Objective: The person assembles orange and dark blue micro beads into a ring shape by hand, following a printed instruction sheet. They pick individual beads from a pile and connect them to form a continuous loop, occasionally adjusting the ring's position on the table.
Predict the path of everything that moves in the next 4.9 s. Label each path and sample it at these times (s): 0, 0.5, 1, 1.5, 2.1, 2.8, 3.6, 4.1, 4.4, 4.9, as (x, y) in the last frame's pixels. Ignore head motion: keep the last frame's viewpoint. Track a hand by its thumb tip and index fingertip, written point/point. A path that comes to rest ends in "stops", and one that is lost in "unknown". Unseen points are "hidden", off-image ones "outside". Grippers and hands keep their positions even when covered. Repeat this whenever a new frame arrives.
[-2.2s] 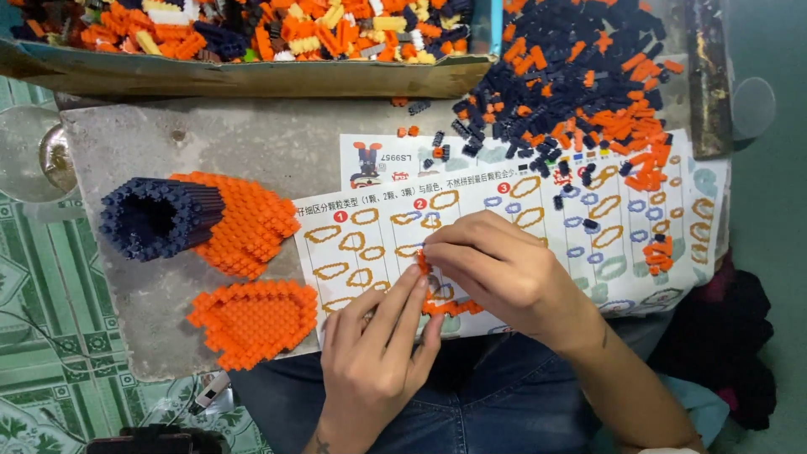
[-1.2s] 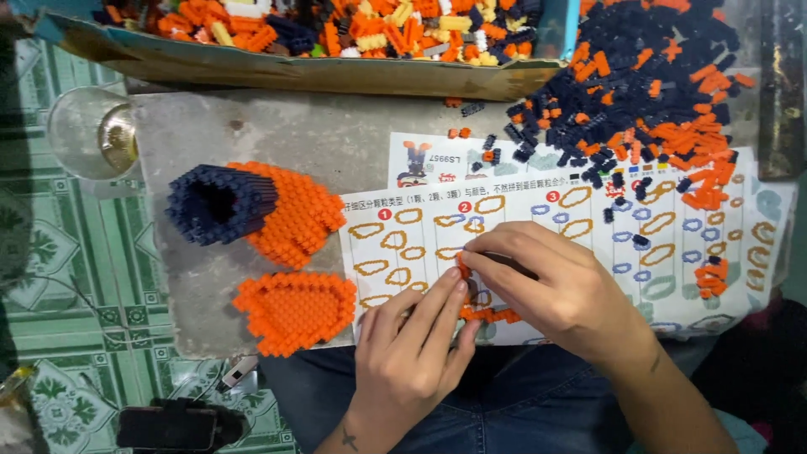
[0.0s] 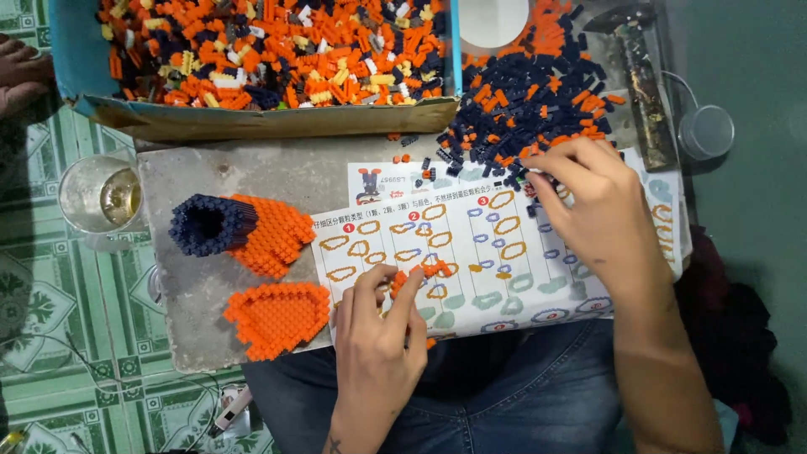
small orange bead: hidden hidden (467, 162) (451, 262) (447, 270) (445, 274) hidden hidden hidden hidden
left hand: (411, 316)/(420, 270) (406, 320)/(420, 284) (429, 319)/(430, 288) stops
right hand: (537, 180)/(533, 163) (474, 145)/(473, 140) (481, 174)/(477, 161) (469, 278)/(460, 261) (462, 283)/(456, 269) (455, 285)/(453, 269) (484, 145)/(475, 136) (478, 129)/(466, 115) (478, 132)/(473, 122) (418, 143)/(398, 120)

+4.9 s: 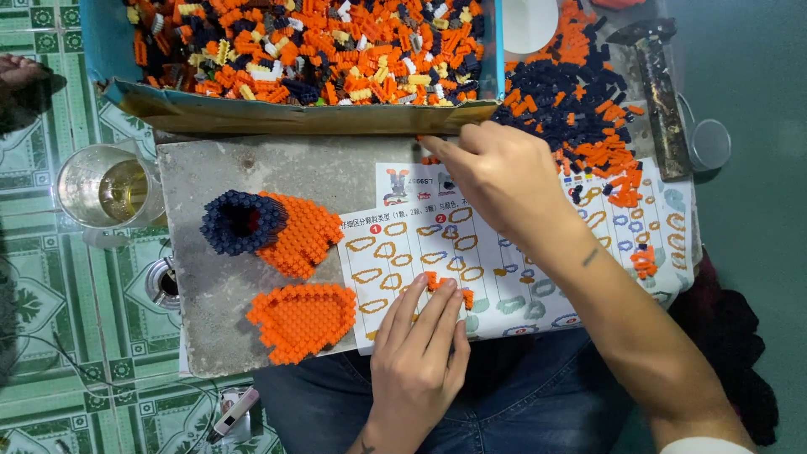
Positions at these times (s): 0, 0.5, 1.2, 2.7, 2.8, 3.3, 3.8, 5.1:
curved chain of orange beads: (445, 285) (444, 286) (446, 285) (447, 283) (447, 283) (448, 284) (444, 284) (427, 291)
small orange bead: (421, 139) (423, 147) (487, 259) (467, 286) (467, 286) (466, 286) (464, 284) hidden
right hand: (446, 152)/(428, 129) (439, 153)/(433, 141) (483, 271)/(476, 255) (482, 295)/(474, 284) (484, 295)/(474, 283) (477, 295)/(475, 287) (478, 286)/(474, 279) (442, 297)/(411, 267)

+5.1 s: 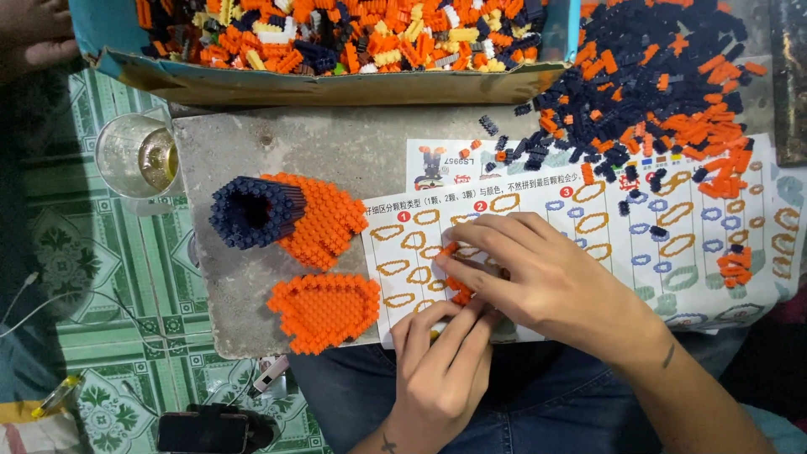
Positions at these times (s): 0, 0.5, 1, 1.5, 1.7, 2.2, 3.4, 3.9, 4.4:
curved chain of orange beads: (459, 288) (476, 298) (480, 305) (487, 309) (489, 309) (485, 311) (480, 307) stops
small orange bead: hidden hidden hidden hidden hidden (609, 147) (519, 241) (502, 242) (463, 247)
left hand: (484, 337)/(491, 312) (474, 334)/(484, 311) (476, 321)/(468, 286) (477, 321)/(474, 287) (479, 320)/(477, 288) (477, 320)/(470, 285) stops
right hand: (475, 296)/(443, 261) (543, 257)/(537, 234) (617, 134)/(606, 109) (727, 171)/(724, 151) (628, 166)/(625, 156) (619, 153)/(623, 138) (532, 251)/(529, 232) (514, 255)/(510, 241) (476, 259)/(468, 238)

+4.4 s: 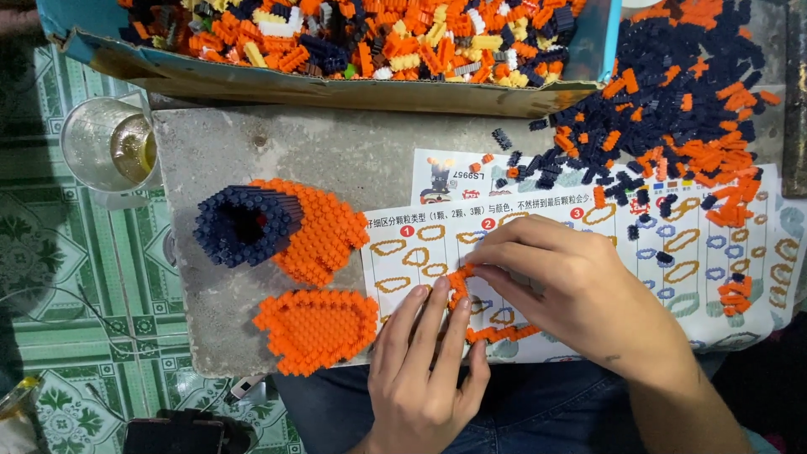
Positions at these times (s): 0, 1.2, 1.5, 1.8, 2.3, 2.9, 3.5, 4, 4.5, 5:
right hand: (482, 283)/(474, 260) (484, 271)/(471, 259) (483, 279)/(472, 266) (484, 277)/(473, 264) (486, 280)/(469, 264) (486, 279)/(471, 266) (484, 277)/(471, 266) (478, 277)/(466, 262) (473, 274)/(460, 254) (650, 217)/(655, 192)

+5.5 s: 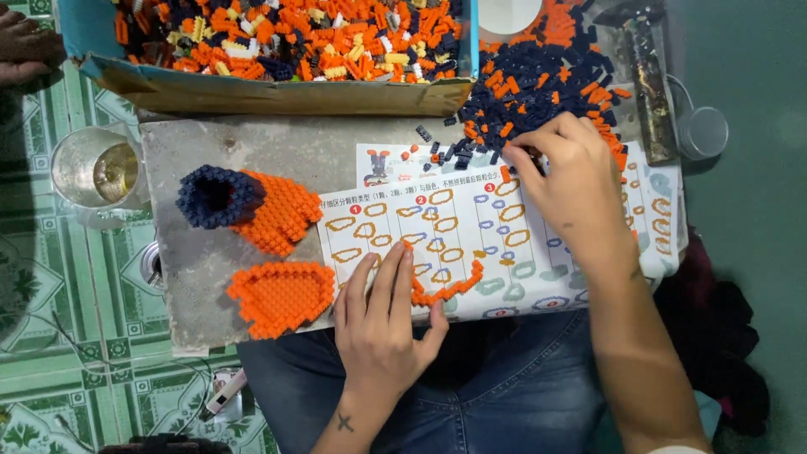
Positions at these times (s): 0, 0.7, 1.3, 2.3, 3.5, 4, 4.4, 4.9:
curved chain of orange beads: (434, 295) (427, 298) (423, 294) (420, 287) (419, 288) (426, 298) stops
small orange bead: hidden (496, 151) (398, 238) (400, 236) (397, 238) hidden hidden hidden
right hand: (510, 150)/(516, 144) (500, 156)/(510, 149) (423, 240)/(414, 228) (413, 243)/(413, 235) (416, 243)/(408, 237) (533, 186)/(505, 164) (560, 167)/(555, 149) (499, 186)/(493, 173)

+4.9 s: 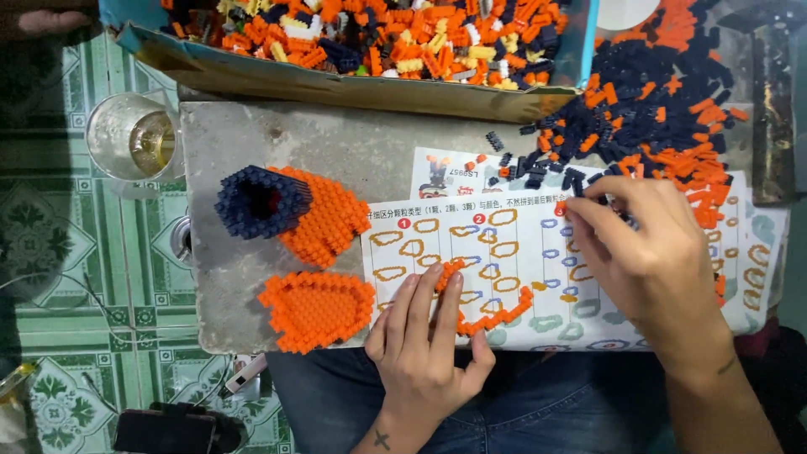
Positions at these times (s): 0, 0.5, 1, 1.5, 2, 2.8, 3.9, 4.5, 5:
small orange bead: (565, 202) (486, 272) (469, 267) (468, 268) (468, 268) (464, 266) hidden hidden hidden
right hand: (580, 217)/(576, 204) (511, 289)/(493, 266) (490, 283)/(481, 270) (485, 280)/(483, 272) (487, 280)/(479, 268) (492, 287)/(475, 264) (493, 173)/(486, 152) (503, 281)/(499, 262) (491, 290)/(489, 271)

